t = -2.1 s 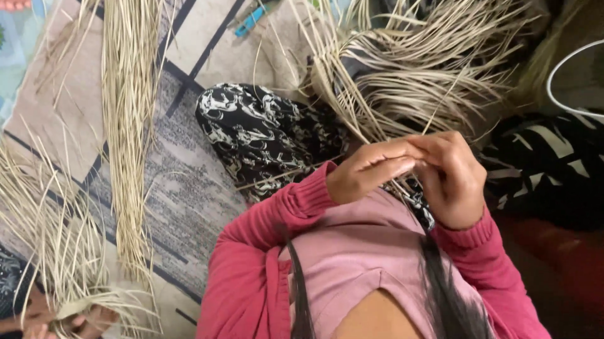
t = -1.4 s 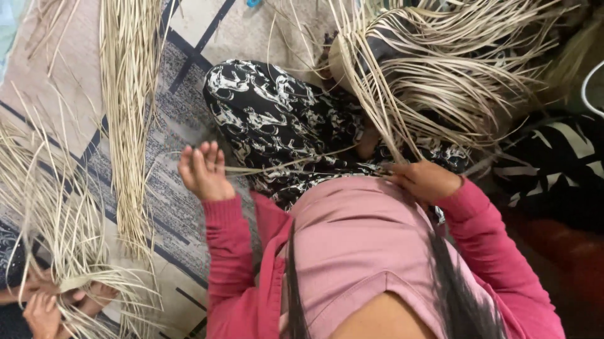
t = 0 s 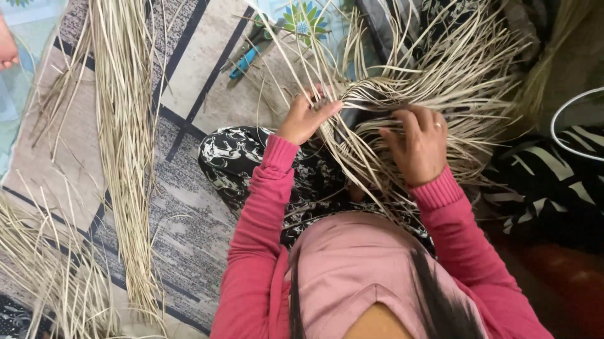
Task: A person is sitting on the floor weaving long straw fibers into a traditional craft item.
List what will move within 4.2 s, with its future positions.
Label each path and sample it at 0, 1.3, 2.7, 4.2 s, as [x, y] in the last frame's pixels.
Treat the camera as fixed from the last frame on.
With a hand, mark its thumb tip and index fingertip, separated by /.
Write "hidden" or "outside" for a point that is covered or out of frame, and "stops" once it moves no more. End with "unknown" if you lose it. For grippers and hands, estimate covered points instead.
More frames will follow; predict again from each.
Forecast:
left hand: [340, 101]/[338, 97] [312, 108]/[317, 99] [319, 73]/[320, 67] [300, 151]/[306, 128]
right hand: [381, 130]/[395, 113] [378, 127]/[370, 127] [386, 165]/[382, 156] [421, 196]/[413, 178]

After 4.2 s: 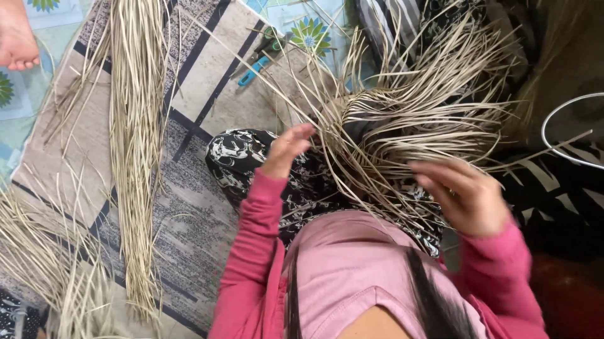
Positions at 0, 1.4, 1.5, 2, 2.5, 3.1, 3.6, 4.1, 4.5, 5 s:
partly woven straw basket: [363, 118] [352, 121] [352, 121] [354, 120] [352, 122] [356, 121] [363, 121] [379, 122] [379, 120] [361, 111]
left hand: [306, 144]/[312, 125] [347, 115]/[337, 114] [345, 114]/[339, 107] [342, 119]/[341, 105] [339, 110]/[330, 91] [336, 118]/[329, 119] [336, 111]/[329, 118] [356, 118]/[348, 116] [333, 137]/[327, 128] [320, 121]/[321, 126]
right hand: [420, 183]/[413, 166] [352, 108]/[348, 105] [352, 109]/[347, 105] [345, 111]/[348, 109] [317, 83]/[304, 69] [340, 112]/[340, 109] [338, 122]/[336, 123] [298, 181]/[300, 190] [271, 189]/[267, 190] [289, 197]/[282, 203]

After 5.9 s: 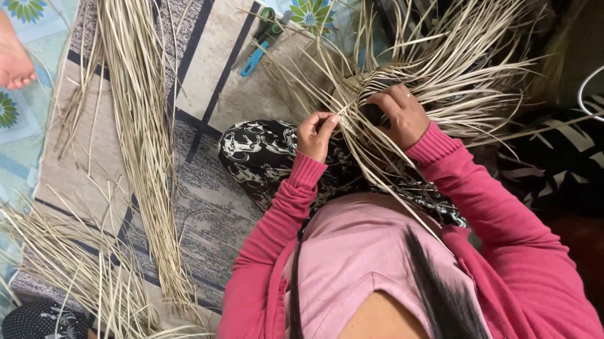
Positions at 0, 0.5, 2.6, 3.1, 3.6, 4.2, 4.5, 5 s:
partly woven straw basket: [373, 99] [369, 96] [372, 104] [369, 107] [363, 111] [359, 122] [359, 126] [364, 124]
left hand: [338, 118]/[339, 116] [342, 121]/[339, 118] [337, 123]/[332, 118] [332, 124]/[332, 122] [331, 122]/[332, 121] [328, 126]/[330, 125] [328, 125]/[332, 125] [334, 127]/[332, 127]
right hand: [365, 125]/[368, 99] [343, 132]/[337, 118] [460, 84]/[460, 52] [443, 204]/[450, 232] [367, 122]/[357, 99] [340, 134]/[326, 112] [331, 122]/[331, 114] [329, 118]/[334, 113]

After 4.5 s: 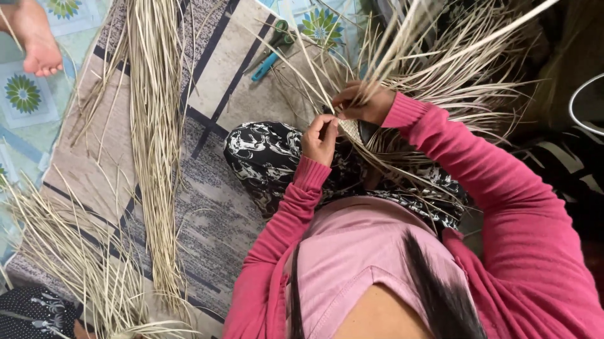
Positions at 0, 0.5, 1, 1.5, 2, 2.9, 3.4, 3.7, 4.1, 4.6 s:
partly woven straw basket: [363, 122] [368, 122] [370, 110] [370, 110] [370, 113] [372, 120] [371, 116] [372, 114] [369, 119] [368, 120]
right hand: [338, 118]/[338, 111] [336, 115]/[340, 111] [343, 134]/[342, 128] [346, 123]/[346, 116] [343, 118]/[345, 115] [356, 109]/[356, 107] [344, 121]/[347, 119] [342, 118]/[350, 115] [344, 117]/[351, 113] [344, 111]/[348, 109]

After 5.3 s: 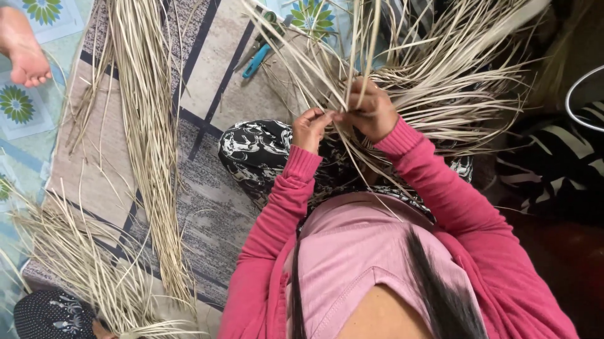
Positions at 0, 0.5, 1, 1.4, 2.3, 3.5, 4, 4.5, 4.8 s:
left hand: [333, 113]/[326, 117] [332, 113]/[330, 114] [339, 113]/[336, 113] [336, 113]/[336, 112] [346, 116]/[344, 114] [341, 111]/[343, 109] [346, 112]/[344, 106] [343, 106]/[340, 109] [343, 106]/[342, 100]
right hand: [337, 117]/[343, 112] [339, 126]/[338, 116] [342, 116]/[348, 117] [334, 102]/[336, 95] [342, 100]/[345, 99] [347, 109]/[349, 108] [344, 93]/[348, 92] [346, 96]/[343, 92] [348, 95]/[349, 92]

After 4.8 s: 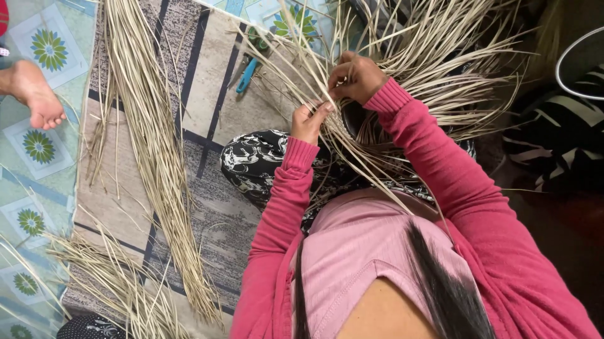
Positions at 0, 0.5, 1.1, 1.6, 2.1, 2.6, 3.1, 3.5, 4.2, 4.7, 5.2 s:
left hand: [330, 107]/[329, 100] [328, 104]/[326, 104] [331, 106]/[328, 105] [335, 101]/[330, 113] [333, 106]/[333, 102] [337, 112]/[333, 101] [336, 109]/[333, 106] [337, 101]/[330, 114] [332, 103]/[332, 103] [325, 101]/[328, 98] [321, 103]/[322, 110]
right hand: [333, 95]/[333, 92] [334, 109]/[334, 105] [337, 105]/[339, 100] [335, 103]/[341, 100] [336, 98]/[336, 97] [338, 97]/[339, 96] [336, 98]/[342, 98] [338, 87]/[338, 91] [332, 87]/[331, 87] [332, 91]/[332, 82] [323, 91]/[326, 90]

